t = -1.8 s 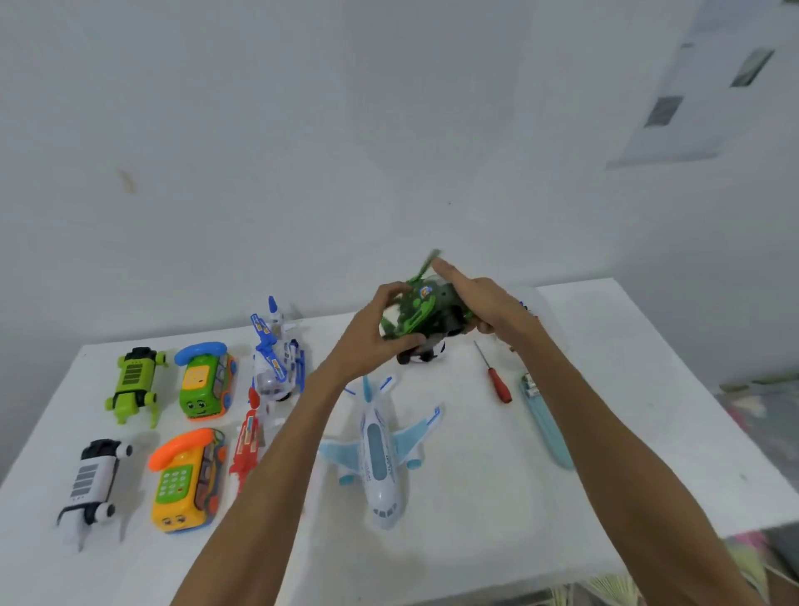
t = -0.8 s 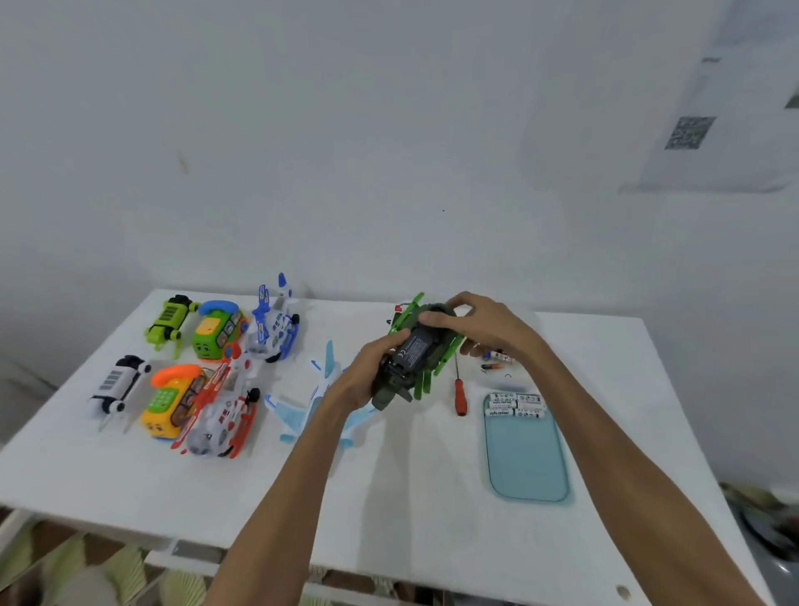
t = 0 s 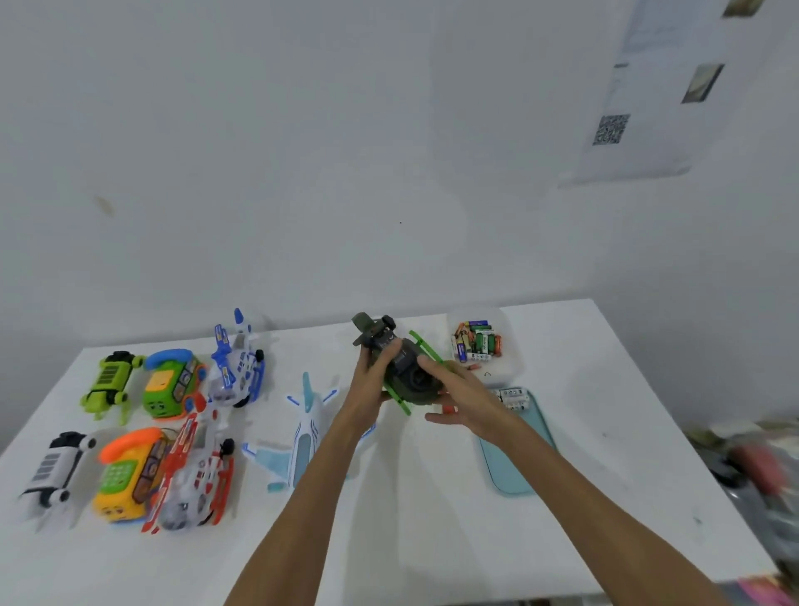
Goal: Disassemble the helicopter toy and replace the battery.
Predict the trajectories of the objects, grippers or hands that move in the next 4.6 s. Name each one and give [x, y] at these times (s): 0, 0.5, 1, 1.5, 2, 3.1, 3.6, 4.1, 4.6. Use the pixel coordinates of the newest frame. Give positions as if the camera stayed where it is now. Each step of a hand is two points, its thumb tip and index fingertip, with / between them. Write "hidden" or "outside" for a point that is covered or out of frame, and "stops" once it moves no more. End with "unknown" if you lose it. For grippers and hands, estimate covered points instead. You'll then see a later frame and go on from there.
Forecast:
green toy helicopter: [404, 366] [394, 389] stops
red-handled screwdriver: [448, 410] [436, 377] [440, 352] [439, 370] [441, 371] [441, 368] [430, 360] [438, 358] [439, 348]
left hand: [401, 342]/[395, 335] [396, 370]/[396, 369] [398, 365]/[393, 364] [409, 372]/[398, 362] [412, 372]/[397, 361] [414, 375]/[399, 361] [415, 378]/[400, 361] [415, 375]/[401, 361] [383, 351]/[407, 368]
right hand: [419, 359]/[422, 371] [443, 405]/[446, 389] [434, 347]/[432, 347] [431, 365]/[427, 367] [433, 366]/[429, 367] [434, 364]/[427, 366] [428, 338]/[443, 354] [446, 343]/[453, 333] [430, 348]/[438, 337]

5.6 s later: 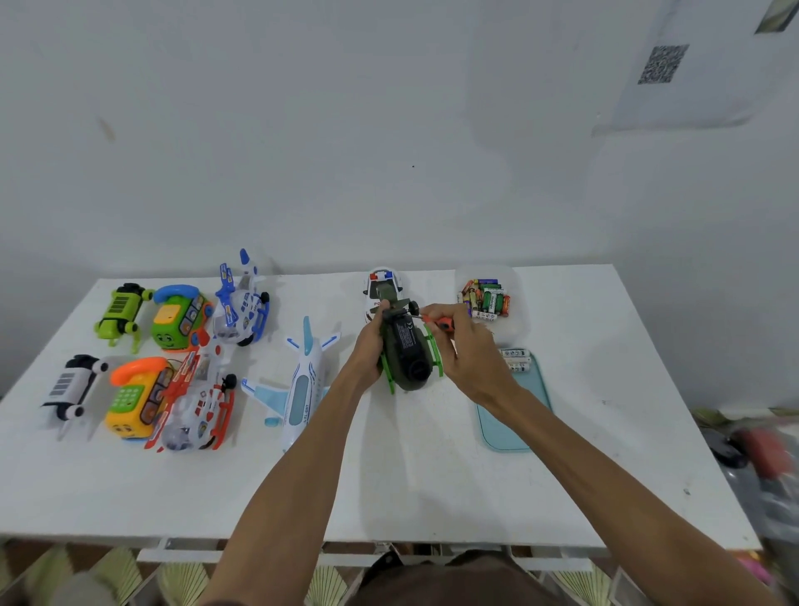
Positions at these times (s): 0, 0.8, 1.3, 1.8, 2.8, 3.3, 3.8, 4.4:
red-handled screwdriver: [442, 322] [448, 280] [444, 295] [445, 317] [446, 291] [440, 286] [427, 262] [417, 336]
left hand: [389, 304]/[412, 317] [403, 308]/[415, 321] [393, 309]/[413, 327] [393, 309]/[414, 328] [399, 312]/[420, 328] [401, 315]/[419, 329] [398, 312]/[416, 329] [396, 309]/[414, 324]
right hand: [432, 324]/[430, 314] [448, 269]/[452, 266] [444, 286]/[451, 281] [438, 313]/[444, 306] [455, 278]/[459, 273] [443, 270]/[448, 266] [433, 245]/[436, 240] [407, 333]/[408, 315]

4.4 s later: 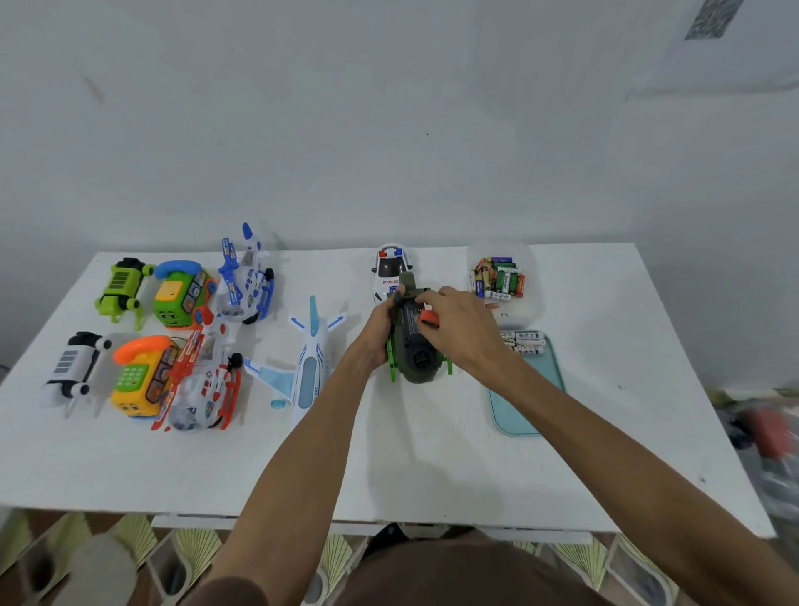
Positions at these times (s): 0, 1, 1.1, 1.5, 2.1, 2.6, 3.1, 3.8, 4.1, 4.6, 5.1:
red-handled screwdriver: [429, 319] [432, 317] [438, 322] [453, 335] [456, 287] [447, 319] [445, 332] [447, 343] [444, 368] [451, 316] [440, 314]
right hand: [419, 315]/[420, 296] [415, 320]/[420, 308] [420, 327]/[423, 312] [420, 355]/[422, 336] [461, 270]/[466, 262] [444, 317]/[445, 303] [443, 337]/[444, 322] [442, 346]/[443, 331] [440, 374]/[443, 359] [457, 319]/[460, 304] [412, 321]/[435, 323]

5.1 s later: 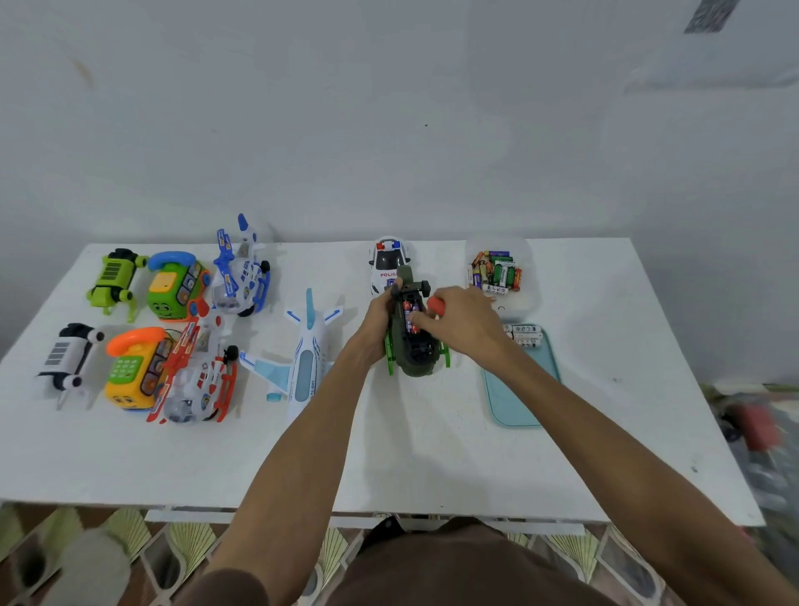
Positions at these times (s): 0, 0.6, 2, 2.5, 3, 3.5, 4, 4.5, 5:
red-handled screwdriver: [438, 306] [499, 314] [448, 275] [437, 284] [456, 257] [415, 303] [502, 302] [527, 336] [487, 286]
blue and red battery: [416, 314] [484, 326] hidden hidden hidden [500, 354] stops
blue and red battery: [408, 316] [408, 316] [408, 316] [408, 316] [408, 316] [450, 314] [493, 311] [507, 325] [528, 346]
right hand: [410, 313]/[433, 315] [489, 333]/[511, 329] [440, 261]/[448, 267] [422, 279]/[430, 276] [458, 230]/[455, 247] [402, 308]/[417, 304] [488, 315]/[503, 317] [527, 351]/[525, 339] [486, 274]/[500, 286]

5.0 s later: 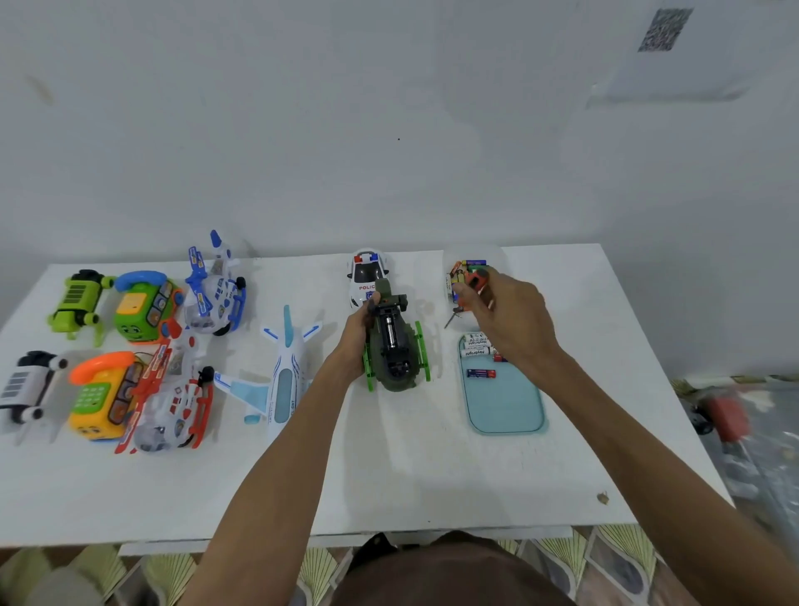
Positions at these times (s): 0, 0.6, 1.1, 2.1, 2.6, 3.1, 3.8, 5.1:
red-handled screwdriver: [464, 297] [409, 307] [401, 271] [393, 320] [418, 304] [483, 338] [462, 329] [432, 381]
black battery: [391, 332] [391, 332] [391, 332] hidden hidden [473, 360] hidden [476, 359]
right hand: [463, 285]/[477, 297] [399, 311]/[407, 304] [394, 256]/[403, 265] [384, 339]/[401, 322] [426, 321]/[433, 320] [483, 356]/[490, 355] [457, 339]/[468, 345] [471, 280]/[476, 282]

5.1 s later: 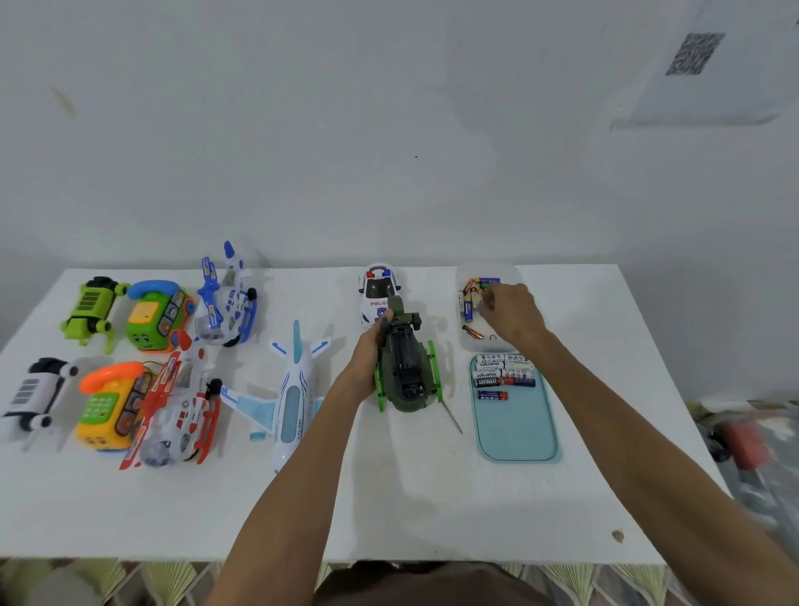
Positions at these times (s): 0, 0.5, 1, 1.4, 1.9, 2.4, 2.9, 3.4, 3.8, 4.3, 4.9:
white battery: hidden hidden hidden hidden hidden hidden hidden [437, 320] [402, 340] [407, 350] [405, 353]
right hand: [484, 301]/[489, 302] [411, 337]/[412, 324] [405, 349]/[406, 337] [403, 364]/[405, 357] [477, 318]/[476, 317] [467, 330]/[476, 330] [469, 313]/[468, 310] [434, 326]/[429, 316] [401, 335]/[417, 321] [410, 354]/[409, 333] [404, 350]/[402, 343]

